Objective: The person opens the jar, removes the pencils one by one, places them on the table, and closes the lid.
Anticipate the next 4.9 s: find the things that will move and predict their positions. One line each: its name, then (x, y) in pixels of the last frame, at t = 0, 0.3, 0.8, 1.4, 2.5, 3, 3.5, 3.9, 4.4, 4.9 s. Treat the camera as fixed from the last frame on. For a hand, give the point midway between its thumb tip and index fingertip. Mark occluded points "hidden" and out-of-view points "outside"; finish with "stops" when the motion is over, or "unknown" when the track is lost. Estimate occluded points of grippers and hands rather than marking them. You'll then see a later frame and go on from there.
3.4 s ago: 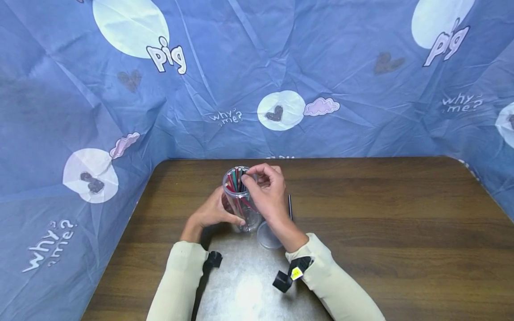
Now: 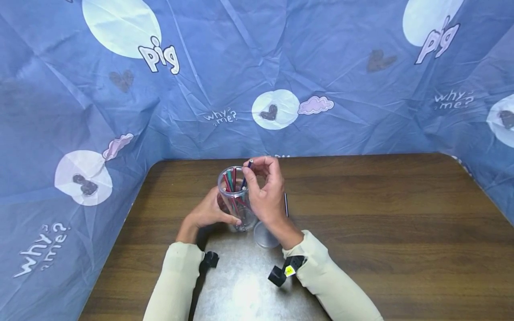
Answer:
dark blue pencil: (244, 183) (244, 183) (246, 181) (248, 180) (285, 166) (307, 188) (318, 197) (320, 208) (312, 219) (307, 224)
right hand: (247, 165) (248, 162) (253, 159) (259, 157) (315, 142) (322, 153) (317, 162) (311, 169) (301, 183) (296, 191)

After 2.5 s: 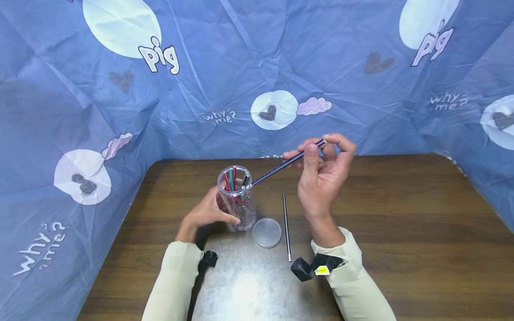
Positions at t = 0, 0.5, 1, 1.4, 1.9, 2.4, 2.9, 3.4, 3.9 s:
dark blue pencil: (285, 164) (306, 187) (318, 196) (319, 207) (311, 218) (306, 223) stops
right hand: (313, 142) (320, 153) (315, 162) (310, 169) (299, 182) (295, 191) (295, 193) (295, 192) (296, 189)

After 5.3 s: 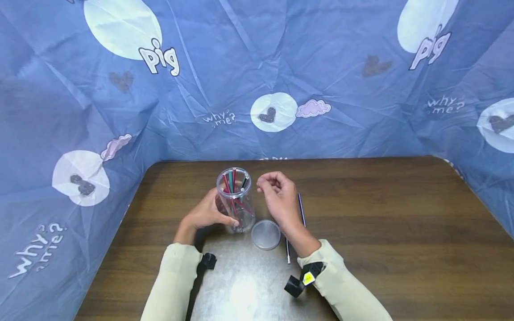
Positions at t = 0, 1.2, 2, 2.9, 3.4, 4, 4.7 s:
teal green pencil: hidden hidden hidden (240, 182) (244, 183) (246, 174) (248, 156)
right hand: (257, 179) (242, 174) (243, 172) (242, 162) (247, 156) (252, 150) (249, 124)

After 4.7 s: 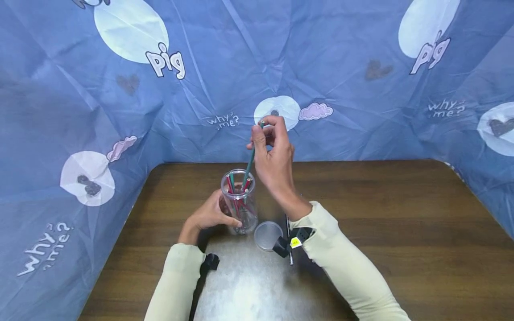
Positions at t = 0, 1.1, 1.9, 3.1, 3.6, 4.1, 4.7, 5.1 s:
teal green pencil: (252, 158) (319, 122) (338, 187) (341, 214) (340, 222) (337, 225) (335, 225) (333, 226)
right hand: (254, 127) (313, 86) (325, 158) (322, 182) (319, 190) (319, 195) stops

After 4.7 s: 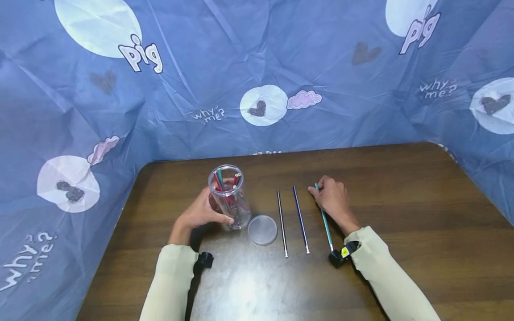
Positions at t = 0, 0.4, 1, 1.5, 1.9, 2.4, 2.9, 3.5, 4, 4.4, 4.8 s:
right hand: (309, 189) (309, 187) (308, 187) (308, 188) (310, 184) (313, 172) (297, 171) (273, 177) (252, 177) (243, 172) (236, 172)

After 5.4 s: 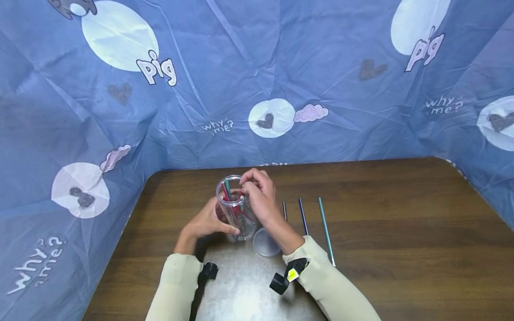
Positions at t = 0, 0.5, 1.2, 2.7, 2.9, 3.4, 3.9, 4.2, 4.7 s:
red pencil: (240, 196) (240, 195) (241, 194) (246, 186) (246, 184) (247, 173) (278, 158) (294, 169) (307, 186)
right hand: (242, 185) (241, 184) (240, 181) (253, 162) (259, 160) (267, 149) (301, 136) (316, 143) (321, 155)

